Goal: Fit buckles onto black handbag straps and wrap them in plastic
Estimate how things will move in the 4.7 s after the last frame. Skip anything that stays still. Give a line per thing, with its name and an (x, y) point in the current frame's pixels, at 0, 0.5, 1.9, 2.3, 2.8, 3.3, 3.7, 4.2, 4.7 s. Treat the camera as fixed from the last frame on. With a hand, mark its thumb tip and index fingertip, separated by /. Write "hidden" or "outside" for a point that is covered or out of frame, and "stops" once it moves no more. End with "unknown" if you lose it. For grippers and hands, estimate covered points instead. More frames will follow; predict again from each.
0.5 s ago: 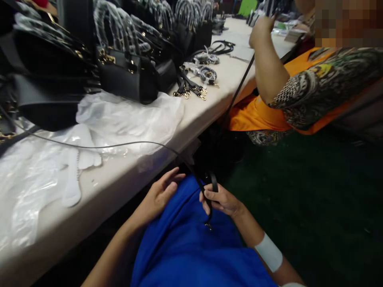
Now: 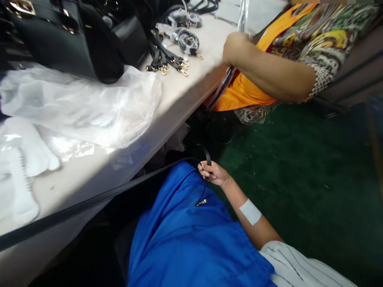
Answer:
long black strap with gold clasp: (102, 196) (162, 208) (200, 180) (202, 179) (192, 154) (179, 174) (196, 183) (200, 179) (178, 183)
short black strap with gold buckle: (207, 155) (228, 159) (222, 155) (219, 160) (209, 158) (188, 175) (196, 166) (204, 157) (194, 193)
right hand: (202, 165)/(201, 170) (226, 145)/(224, 148) (212, 154)/(210, 158) (215, 148)/(213, 151) (199, 163)/(192, 165) (186, 186)/(182, 193) (202, 152)/(201, 153) (199, 163)/(196, 167) (191, 208)/(187, 213)

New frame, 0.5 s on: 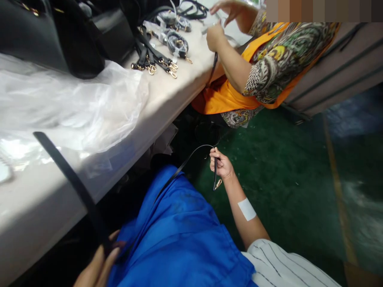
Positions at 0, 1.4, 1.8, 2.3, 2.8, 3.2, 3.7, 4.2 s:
long black strap with gold clasp: (147, 217) (188, 186) (190, 184) (180, 158) (166, 180) (184, 188) (188, 184) (165, 190)
short black strap with gold buckle: (216, 162) (211, 160) (208, 163) (198, 162) (175, 180) (184, 171) (193, 161) (182, 199)
left hand: (128, 244)/(131, 231) (183, 201)/(188, 196) (178, 209)/(184, 195) (158, 203)/(162, 198) (167, 192)/(175, 202) (173, 207)/(185, 208) (171, 202)/(178, 197) (169, 188)/(177, 178)
right hand: (214, 148)/(212, 151) (200, 159)/(198, 162) (203, 152)/(201, 155) (187, 168)/(180, 170) (173, 192)/(169, 200) (191, 155)/(190, 157) (188, 167)/(184, 171) (179, 216)/(174, 222)

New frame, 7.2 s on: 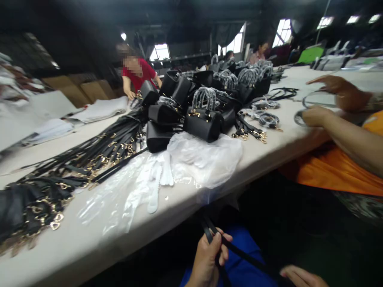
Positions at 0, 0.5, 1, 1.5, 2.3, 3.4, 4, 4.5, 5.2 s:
long black strap with gold clasp: (242, 254) (233, 248) (259, 227) (248, 255) outside (266, 244) (255, 245) (248, 247) (234, 276)
short black strap with gold buckle: (208, 231) (207, 232) (202, 226) (209, 239) (223, 248) (231, 262) (229, 263) (212, 236) (211, 236)
left hand: (219, 229)/(221, 232) (222, 232)/(222, 232) (212, 219)/(215, 221) (197, 211)/(200, 208) (209, 256)/(206, 248) (238, 274)/(238, 250) (239, 273)/(238, 254) (214, 235)/(215, 226) (211, 232)/(217, 227)

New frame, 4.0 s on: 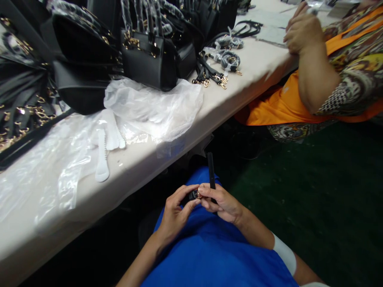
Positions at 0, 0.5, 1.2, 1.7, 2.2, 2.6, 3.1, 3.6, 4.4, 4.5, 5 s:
long black strap with gold clasp: (212, 177) (207, 180) (196, 202) (195, 201) (190, 194) (186, 187) (191, 188) (193, 187) (208, 182) (210, 179) (211, 183)
short black strap with gold buckle: (191, 195) (176, 182) (175, 182) (175, 187) (175, 192) (159, 182) (178, 194) (178, 195) (191, 193) (189, 194) (191, 197)
left hand: (199, 199)/(199, 187) (176, 181)/(179, 173) (174, 179)/(180, 173) (173, 183)/(180, 177) (171, 179)/(176, 176) (154, 174)/(161, 171) (172, 179)/(178, 176) (176, 185)/(176, 177) (197, 195)/(199, 185) (198, 194)/(198, 184) (195, 196)/(196, 189)
right hand: (200, 189)/(202, 197) (206, 177)/(193, 186) (196, 191)/(187, 230) (193, 193)/(189, 231) (193, 177)/(182, 201) (202, 191)/(200, 197) (201, 185)/(193, 192) (208, 185)/(203, 186) (196, 183)/(192, 184) (201, 179)/(197, 182) (202, 184)/(202, 194)

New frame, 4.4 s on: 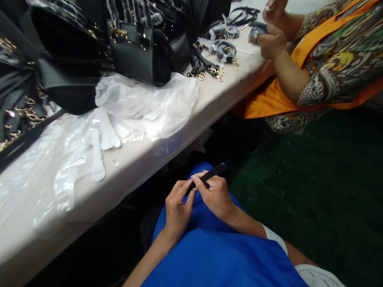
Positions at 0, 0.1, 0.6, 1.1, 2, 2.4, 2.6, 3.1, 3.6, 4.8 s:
long black strap with gold clasp: (206, 177) (208, 174) (209, 178) (211, 179) (206, 206) (206, 210) (207, 208) (214, 186) (211, 184) (213, 214)
short black strap with gold buckle: (189, 189) (187, 190) (190, 193) (192, 193) (187, 194) (191, 191) (191, 190) (196, 191) (198, 193) (198, 205)
left hand: (196, 190)/(197, 181) (196, 189)/(196, 179) (194, 192)/(194, 184) (195, 191)/(193, 186) (194, 192)/(191, 184) (195, 192)/(190, 185) (194, 192)/(189, 186) (199, 193)/(195, 186) (201, 194)/(198, 188) (200, 205)/(197, 199)
right hand: (194, 178)/(191, 179) (199, 174)/(195, 178) (201, 179)/(201, 189) (200, 183)/(202, 194) (196, 197)/(194, 198) (197, 202)/(195, 198) (197, 201)/(194, 199) (208, 189)/(205, 198) (207, 185)/(210, 194) (204, 212)/(198, 211)

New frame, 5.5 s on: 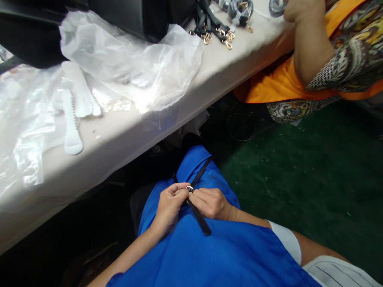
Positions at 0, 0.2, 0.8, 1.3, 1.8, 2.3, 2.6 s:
long black strap with gold clasp: (196, 212) (196, 214) (185, 225) (184, 228) (185, 235) (187, 234) (178, 233)
short black strap with gold buckle: (189, 190) (189, 191) (188, 190) (186, 196) (185, 201) (184, 203) (184, 198)
left hand: (192, 190)/(190, 185) (193, 191)/(191, 187) (193, 190)/(193, 184) (192, 196)/(193, 188) (189, 204)/(192, 194) (189, 205)/(193, 196) (190, 199)/(191, 191)
right hand: (192, 200)/(192, 203) (192, 201)/(192, 203) (195, 193)/(188, 184) (195, 200)/(184, 190) (192, 206)/(183, 195) (191, 206)/(184, 197) (190, 202)/(184, 194)

